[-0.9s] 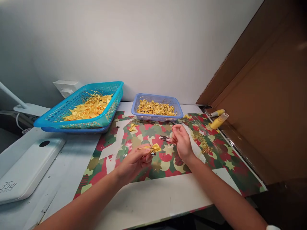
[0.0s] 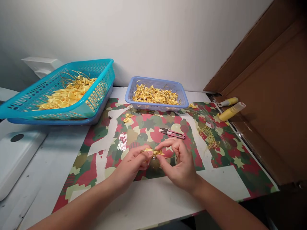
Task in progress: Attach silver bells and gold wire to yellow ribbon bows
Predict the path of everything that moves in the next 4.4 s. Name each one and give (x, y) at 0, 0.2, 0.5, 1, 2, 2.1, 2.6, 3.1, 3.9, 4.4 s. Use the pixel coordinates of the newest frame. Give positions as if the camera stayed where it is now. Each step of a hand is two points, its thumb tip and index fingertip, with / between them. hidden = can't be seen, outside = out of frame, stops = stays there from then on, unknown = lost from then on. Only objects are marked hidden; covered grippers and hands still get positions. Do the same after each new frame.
left hand: (153, 151)/(141, 163) (154, 154)/(141, 164) (156, 157)/(144, 168) (151, 151)/(139, 162) (151, 157)/(143, 171) (151, 157)/(143, 172) (150, 152)/(141, 164) (149, 155)/(140, 166) (149, 156)/(136, 166) (154, 156)/(143, 166)
right hand: (161, 155)/(175, 159) (161, 156)/(176, 161) (162, 156)/(175, 162) (178, 151)/(178, 162) (167, 159)/(165, 168) (166, 160)/(164, 168) (162, 158)/(157, 160) (164, 159)/(158, 161) (160, 159)/(157, 165) (162, 163)/(176, 169)

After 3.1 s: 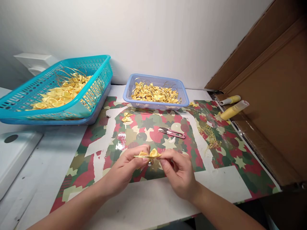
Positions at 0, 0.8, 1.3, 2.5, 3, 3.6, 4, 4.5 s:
yellow ribbon bow with silver bell and gold loop: (152, 155) (150, 158) (155, 159) (151, 162) (151, 162) (153, 158) (150, 152) (151, 152)
needle with yellow thread: hidden hidden hidden hidden (158, 164) (164, 158) hidden hidden
left hand: (148, 157)/(138, 168) (147, 157)/(134, 168) (153, 157)/(142, 168) (152, 158)/(139, 166) (152, 158)/(139, 165) (150, 154)/(140, 166) (148, 149)/(138, 161) (148, 149)/(138, 162)
right hand: (163, 160)/(157, 163) (159, 161)/(156, 167) (162, 165)/(176, 171) (159, 165)/(175, 178) (158, 166)/(168, 183) (167, 172)/(183, 171) (163, 158)/(163, 168) (161, 158)/(159, 166)

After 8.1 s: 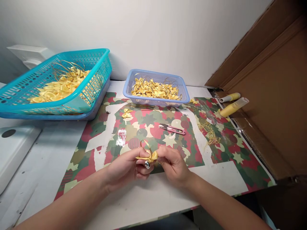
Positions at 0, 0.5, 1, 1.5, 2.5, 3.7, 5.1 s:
left hand: (150, 157)/(136, 163) (149, 158)/(135, 163) (149, 158)/(135, 162) (149, 160)/(136, 162) (148, 156)/(135, 161) (149, 149)/(140, 158) (151, 152)/(141, 159)

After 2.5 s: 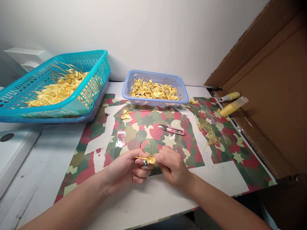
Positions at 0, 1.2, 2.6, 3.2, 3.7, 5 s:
yellow ribbon bow with silver bell and gold loop: (150, 161) (152, 153) (152, 154) (151, 156) (152, 159) (152, 165)
left hand: (148, 158)/(135, 163) (148, 151)/(140, 160) (151, 153)/(141, 161) (149, 154)/(137, 163) (150, 158)/(139, 164) (152, 164)/(137, 169)
right hand: (159, 159)/(153, 168) (159, 157)/(157, 165) (159, 155)/(156, 162) (158, 156)/(155, 164) (158, 157)/(157, 166) (164, 164)/(150, 168)

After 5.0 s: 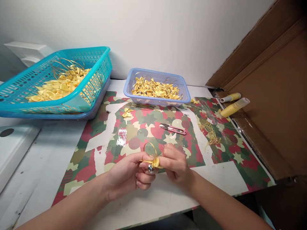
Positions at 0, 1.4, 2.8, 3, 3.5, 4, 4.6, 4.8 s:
yellow ribbon bow with silver bell and gold loop: (153, 163) (155, 155) (154, 153) (154, 152) (154, 152) (154, 150) stops
left hand: (153, 162)/(138, 167) (152, 154)/(141, 164) (152, 153)/(139, 162) (151, 153)/(137, 162) (151, 151)/(140, 162) (153, 149)/(140, 161) (149, 146)/(139, 160) (150, 147)/(141, 161)
right hand: (165, 163)/(152, 166) (163, 156)/(157, 163) (162, 156)/(157, 163) (162, 156)/(158, 164) (161, 156)/(157, 163) (160, 153)/(157, 160) (157, 157)/(154, 163) (157, 155)/(154, 163)

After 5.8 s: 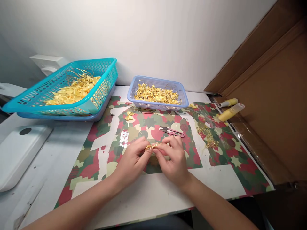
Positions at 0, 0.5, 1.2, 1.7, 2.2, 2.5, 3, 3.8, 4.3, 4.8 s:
yellow ribbon bow with silver bell and gold loop: (152, 147) (152, 146) (152, 139) (150, 135) (150, 133) (148, 133) (146, 130) (146, 135) (150, 141) (150, 143)
needle with yellow thread: hidden (159, 143) (177, 146) (180, 143) (160, 140) (158, 142) (187, 150) (227, 127) (197, 125) (220, 125)
left hand: (152, 145)/(145, 160) (154, 145)/(155, 155) (152, 137)/(149, 149) (148, 134)/(145, 144) (147, 133)/(142, 143) (146, 132)/(150, 134) (145, 130)/(149, 132) (145, 133)/(139, 143) (151, 140)/(145, 139) (149, 141)/(151, 142)
right hand: (157, 148)/(152, 147) (160, 145)/(155, 148) (195, 134)/(191, 137) (194, 130)/(191, 130) (164, 134)/(162, 137) (161, 140)/(159, 143) (215, 143)/(212, 153) (294, 122)/(296, 127) (214, 116)/(212, 114) (256, 119)/(260, 124)

